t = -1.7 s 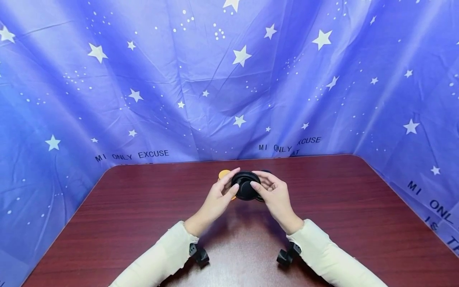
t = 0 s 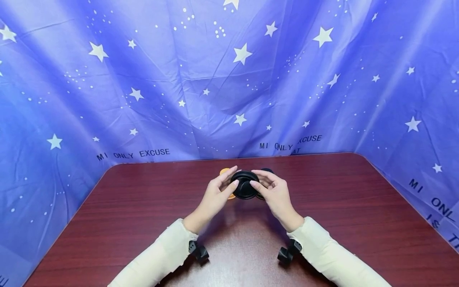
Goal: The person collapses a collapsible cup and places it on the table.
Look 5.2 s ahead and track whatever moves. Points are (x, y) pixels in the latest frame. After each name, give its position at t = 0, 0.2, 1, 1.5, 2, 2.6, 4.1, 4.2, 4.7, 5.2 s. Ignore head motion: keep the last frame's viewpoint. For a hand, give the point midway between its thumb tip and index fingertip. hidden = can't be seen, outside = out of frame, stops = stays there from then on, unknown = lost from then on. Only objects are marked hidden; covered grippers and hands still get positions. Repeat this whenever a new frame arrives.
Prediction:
black collapsible cup: (245, 185) (246, 184) (245, 183) (243, 186) (240, 189) (236, 190) (237, 190) (236, 191) (228, 191) (205, 181)
left hand: (242, 175) (243, 175) (243, 174) (240, 181) (237, 188) (232, 191) (236, 188) (237, 190) (231, 191) (207, 182)
right hand: (254, 178) (257, 175) (255, 176) (253, 181) (248, 188) (246, 184) (246, 186) (246, 188) (242, 190) (245, 185)

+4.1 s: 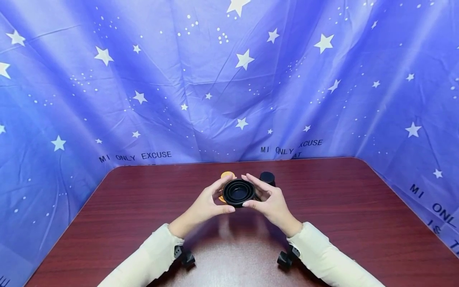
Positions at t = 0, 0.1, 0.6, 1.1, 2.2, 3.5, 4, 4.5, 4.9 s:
black collapsible cup: (239, 193) (237, 194) (228, 194) (206, 183) (198, 192) (197, 192) (196, 193) (192, 192) (192, 192)
orange collapsible cup: (227, 179) (227, 179) (227, 179) (227, 179) (227, 179) (229, 188) (230, 185) (231, 185) (234, 190)
left hand: (237, 192) (238, 193) (232, 195) (208, 185) (199, 191) (197, 193) (196, 192) (200, 184) (214, 178)
right hand: (248, 190) (247, 191) (243, 193) (246, 188) (237, 181) (231, 180) (233, 179) (237, 178) (241, 183)

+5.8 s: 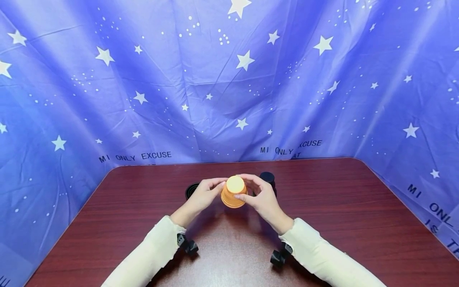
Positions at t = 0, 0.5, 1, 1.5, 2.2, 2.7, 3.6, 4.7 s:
left hand: (231, 183) (229, 181) (233, 184) (234, 184) (237, 190) (236, 188) (236, 182) (236, 183)
right hand: (239, 187) (244, 188) (251, 180) (246, 185) (243, 190) (244, 190) (249, 181) (246, 186)

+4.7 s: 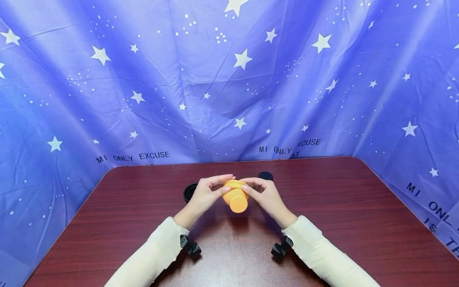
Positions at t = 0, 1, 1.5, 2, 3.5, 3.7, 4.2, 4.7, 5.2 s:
right hand: (244, 185) (247, 181) (249, 180) (248, 182) (249, 182) (250, 179) (249, 177) (248, 177) (242, 185)

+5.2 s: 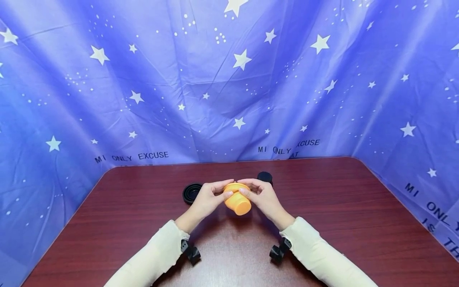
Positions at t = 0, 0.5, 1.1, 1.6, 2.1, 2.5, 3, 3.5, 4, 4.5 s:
right hand: (242, 187) (243, 186) (249, 179) (248, 179) (241, 189) (243, 187) (250, 180) (249, 181) (245, 185) (243, 188)

